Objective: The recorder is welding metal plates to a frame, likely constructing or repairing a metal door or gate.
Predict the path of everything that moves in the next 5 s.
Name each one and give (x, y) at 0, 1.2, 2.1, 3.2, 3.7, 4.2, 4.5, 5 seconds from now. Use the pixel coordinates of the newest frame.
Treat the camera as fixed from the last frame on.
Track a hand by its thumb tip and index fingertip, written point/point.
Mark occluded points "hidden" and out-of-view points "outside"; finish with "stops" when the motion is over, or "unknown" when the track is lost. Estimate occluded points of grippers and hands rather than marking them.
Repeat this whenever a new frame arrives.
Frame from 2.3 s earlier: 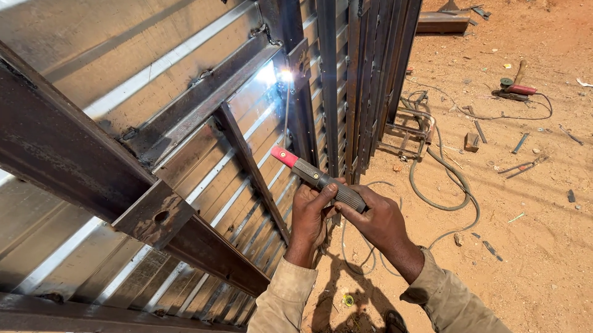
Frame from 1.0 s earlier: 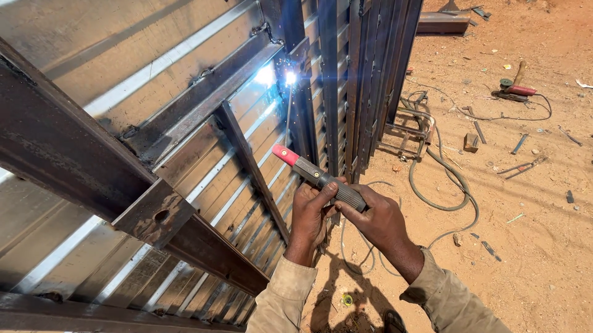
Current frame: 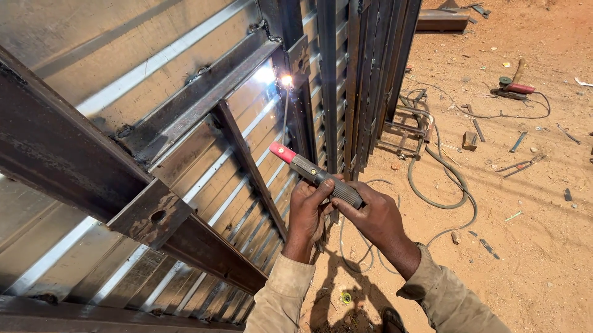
red-tipped welding electrode holder: (314, 175) (316, 174) (316, 174) (318, 174) (331, 218) (350, 263) (353, 215) (341, 148)
left hand: (330, 180)/(332, 177) (331, 181)/(336, 177) (332, 181)/(334, 177) (334, 181)/(339, 178) (351, 231)/(332, 212) (373, 274)/(363, 256) (375, 233)/(345, 225) (377, 179)/(348, 171)
right hand: (335, 204)/(344, 186) (336, 204)/(344, 187) (337, 205)/(345, 188) (339, 204)/(348, 189) (354, 238)/(354, 224) (376, 266)/(371, 257) (373, 232)/(364, 222) (366, 164)/(344, 154)

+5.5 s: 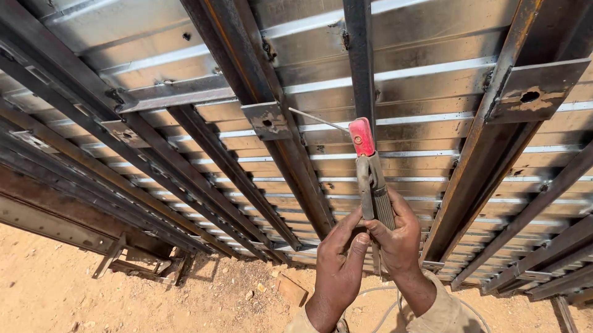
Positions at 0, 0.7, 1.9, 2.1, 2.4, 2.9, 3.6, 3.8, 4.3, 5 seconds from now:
red-tipped welding electrode holder: (371, 175) (348, 159) (348, 157) (346, 157) (347, 157) (346, 156) (345, 154) stops
left hand: (365, 236)/(362, 209) (358, 225)/(343, 192) (364, 226)/(346, 189) (363, 225)/(344, 188) (364, 224)/(345, 189) (367, 223)/(346, 186) (365, 221)/(344, 184) stops
right hand: (366, 223)/(377, 189) (349, 197)/(347, 183) (350, 194)/(347, 181) (349, 194)/(346, 182) (349, 193)/(347, 179) (349, 191)/(347, 182) (348, 189)/(346, 179) (346, 188)/(343, 178) stops

